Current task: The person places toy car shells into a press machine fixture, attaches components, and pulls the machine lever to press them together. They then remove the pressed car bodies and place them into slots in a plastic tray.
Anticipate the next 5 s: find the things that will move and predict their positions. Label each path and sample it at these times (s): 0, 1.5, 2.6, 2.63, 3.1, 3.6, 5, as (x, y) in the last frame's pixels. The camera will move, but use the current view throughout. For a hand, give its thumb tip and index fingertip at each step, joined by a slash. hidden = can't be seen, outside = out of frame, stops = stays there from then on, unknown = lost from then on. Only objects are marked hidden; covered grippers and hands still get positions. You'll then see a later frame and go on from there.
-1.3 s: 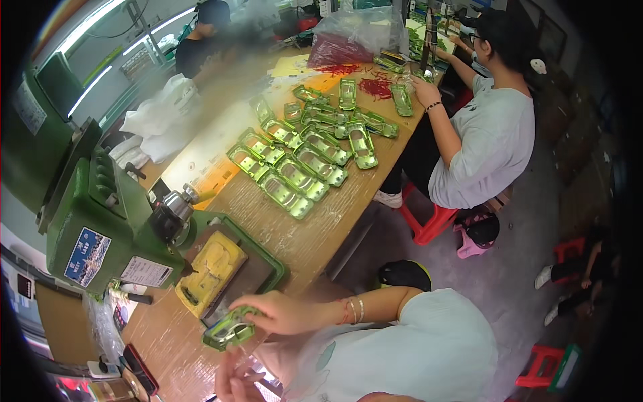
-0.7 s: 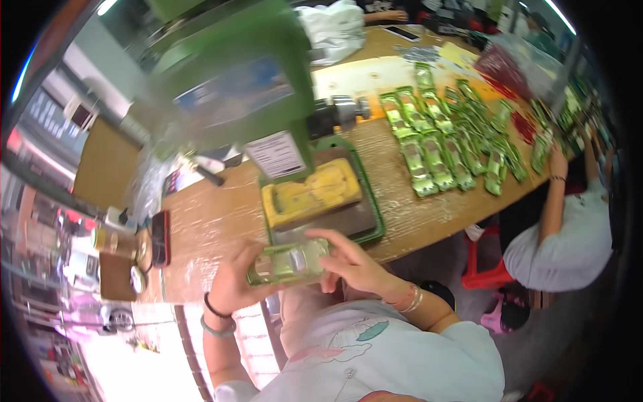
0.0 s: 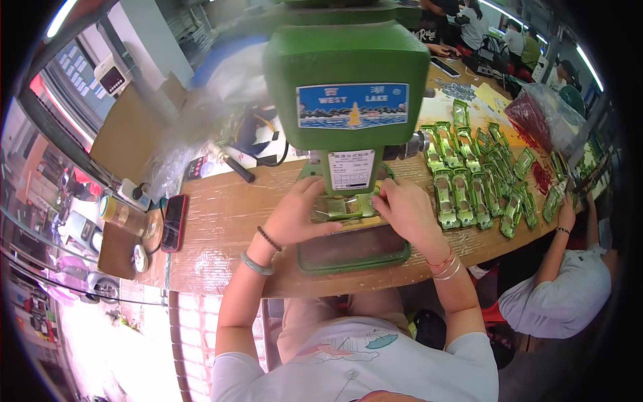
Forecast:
green toy car shell: (344, 207) (350, 208) (357, 206) (356, 206) (360, 207) hidden (359, 199)
press lever with yellow handle: hidden (510, 111) (517, 100) (514, 100) (520, 142) (521, 146) hidden
yellow fixture block: (347, 213) (353, 215) (360, 212) (358, 212) (362, 213) hidden (357, 205)
right hand: (379, 198)/(390, 196) (531, 112)/(499, 93) (508, 103)/(493, 85) (507, 104)/(492, 85) (517, 141)/(505, 123) (517, 148)/(506, 129) (437, 225)/(432, 226)

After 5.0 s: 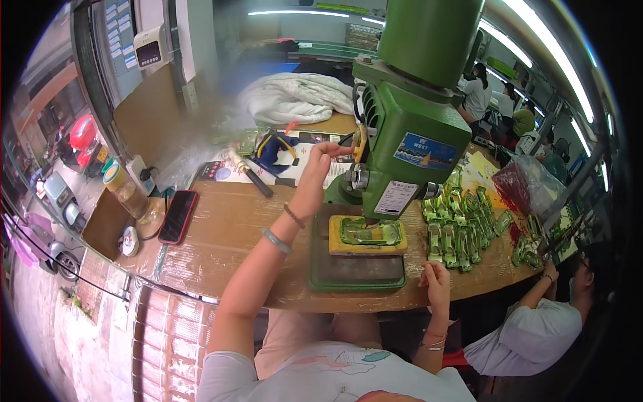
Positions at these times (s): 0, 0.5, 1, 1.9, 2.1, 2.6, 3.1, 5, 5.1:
green toy car shell: (370, 232) (370, 232) (370, 232) (489, 252) (498, 258) (504, 257) stops
black bag: (397, 367) (397, 367) (397, 367) (397, 367) (397, 367) (397, 367) (397, 367) outside outside
left hand: (326, 155)/(339, 148) (316, 157)/(325, 129) (300, 151)/(315, 128) (252, 182)/(271, 182) (253, 182)/(271, 185) (257, 187)/(272, 184) (233, 180)/(241, 165) (436, 325)/(446, 305) (439, 327)/(449, 305)
right hand: (428, 264)/(423, 265) (414, 230)/(411, 232) (411, 227)/(411, 230) (497, 261)/(499, 258) (503, 268)/(506, 269) (461, 284)/(462, 282) (405, 329)/(406, 325) outside outside

